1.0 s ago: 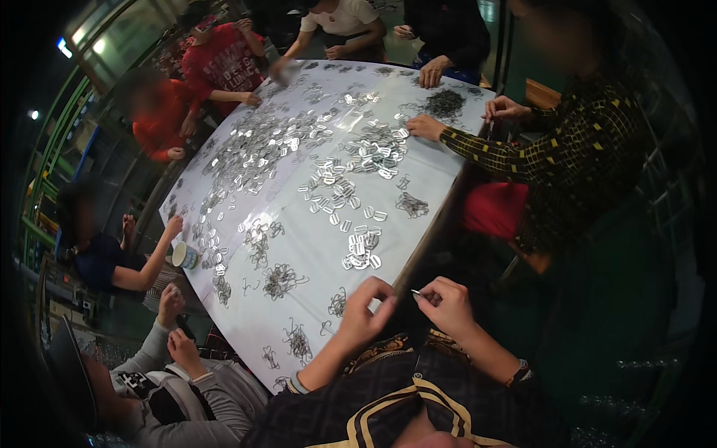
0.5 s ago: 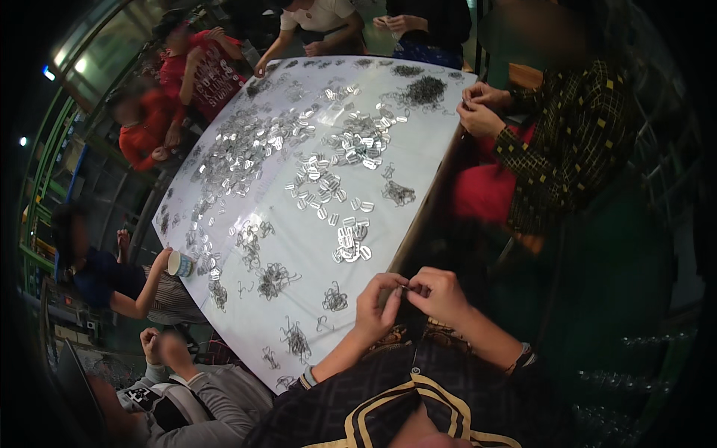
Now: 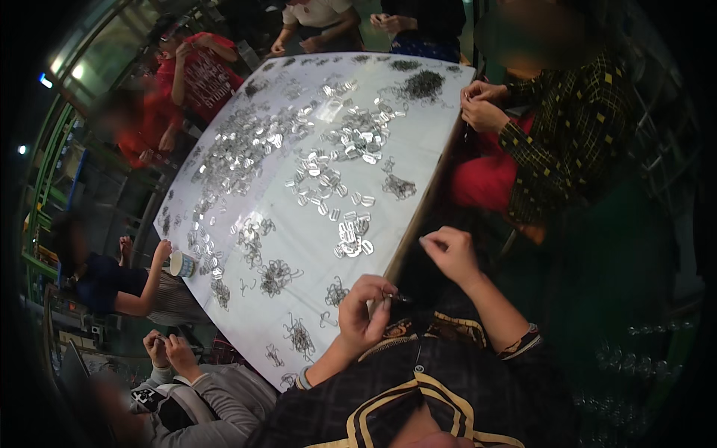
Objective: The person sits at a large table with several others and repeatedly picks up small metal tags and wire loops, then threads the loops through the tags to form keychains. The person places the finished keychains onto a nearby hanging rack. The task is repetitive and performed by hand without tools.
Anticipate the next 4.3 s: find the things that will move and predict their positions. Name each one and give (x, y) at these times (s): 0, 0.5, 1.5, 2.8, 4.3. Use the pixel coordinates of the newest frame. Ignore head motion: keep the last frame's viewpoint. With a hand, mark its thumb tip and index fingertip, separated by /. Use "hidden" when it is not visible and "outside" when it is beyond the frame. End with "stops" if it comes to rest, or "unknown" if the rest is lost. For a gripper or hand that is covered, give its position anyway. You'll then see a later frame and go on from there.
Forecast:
bunch of metal tags on wire loops: (395, 297) (394, 307) (404, 279) (423, 274) (400, 293)
slotted silver metal tag: hidden (368, 243) (402, 270) hidden hidden
left hand: (384, 299)/(381, 296) (390, 308)/(387, 304) (407, 294)/(404, 283) (292, 258)/(292, 259) (390, 288)/(390, 285)
right hand: (422, 242)/(424, 241) (369, 247)/(372, 241) (408, 272)/(411, 267) (433, 266)/(434, 260) (410, 278)/(413, 268)

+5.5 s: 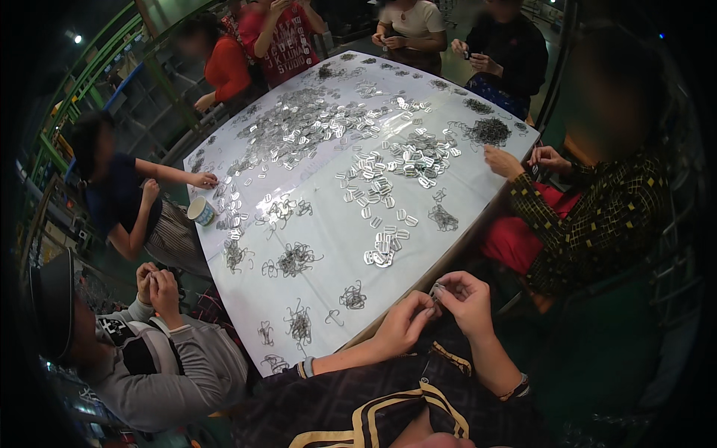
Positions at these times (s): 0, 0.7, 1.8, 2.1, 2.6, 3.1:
bunch of metal tags on wire loops: (436, 295) (452, 298) (443, 303) (438, 301) (435, 306) (436, 296)
left hand: (429, 312)/(431, 308) (375, 281)/(378, 271) (324, 271)/(323, 267) (376, 283)/(375, 280) (428, 303)/(430, 300) (429, 296)/(433, 292)
right hand: (437, 288)/(438, 280) (455, 296)/(457, 291) (455, 296)/(459, 289) (441, 299)/(450, 287) (436, 312)/(446, 296) (436, 303)/(447, 294)

